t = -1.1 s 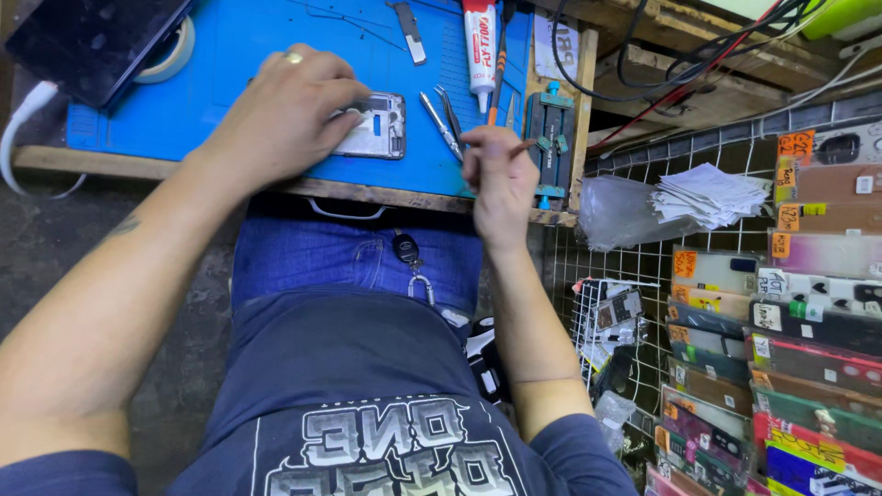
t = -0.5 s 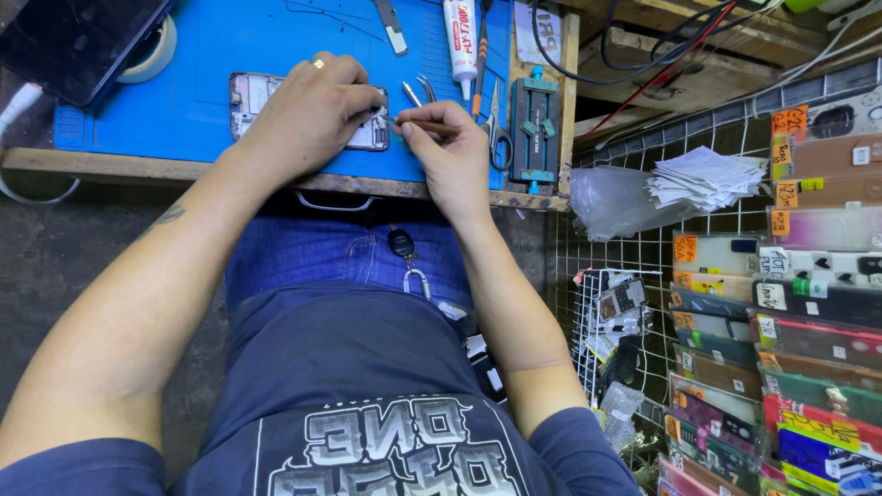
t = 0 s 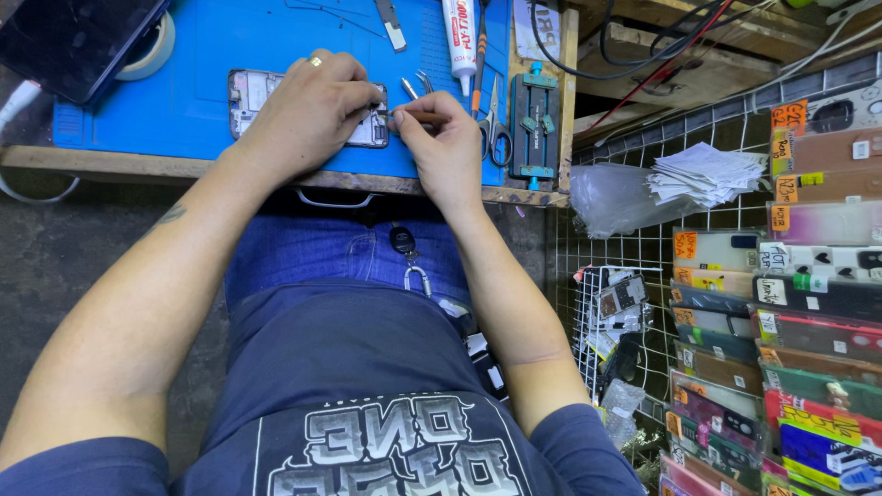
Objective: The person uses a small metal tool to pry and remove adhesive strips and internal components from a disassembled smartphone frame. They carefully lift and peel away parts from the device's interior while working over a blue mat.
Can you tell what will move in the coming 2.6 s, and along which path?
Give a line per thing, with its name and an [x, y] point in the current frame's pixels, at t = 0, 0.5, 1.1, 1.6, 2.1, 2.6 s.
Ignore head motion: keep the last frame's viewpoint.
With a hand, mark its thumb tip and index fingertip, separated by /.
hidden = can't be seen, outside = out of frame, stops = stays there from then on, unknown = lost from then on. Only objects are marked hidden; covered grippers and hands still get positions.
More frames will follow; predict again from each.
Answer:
disassembled smartphone frame: [309, 109] [308, 109] [304, 113] [302, 132] stops
brown-handled metal pry tool: [419, 117] [424, 113] [430, 128] [433, 162] [433, 158] [430, 146]
left hand: [388, 104]/[401, 88] [386, 150]/[374, 67] [368, 162]/[374, 85] [364, 180]/[370, 109] [364, 180]/[371, 115] [366, 181]/[379, 115]
right hand: [396, 107]/[399, 105] [399, 101]/[402, 99] [408, 121]/[409, 114] [416, 162]/[423, 151] [413, 160]/[419, 146] [411, 143]/[416, 134]

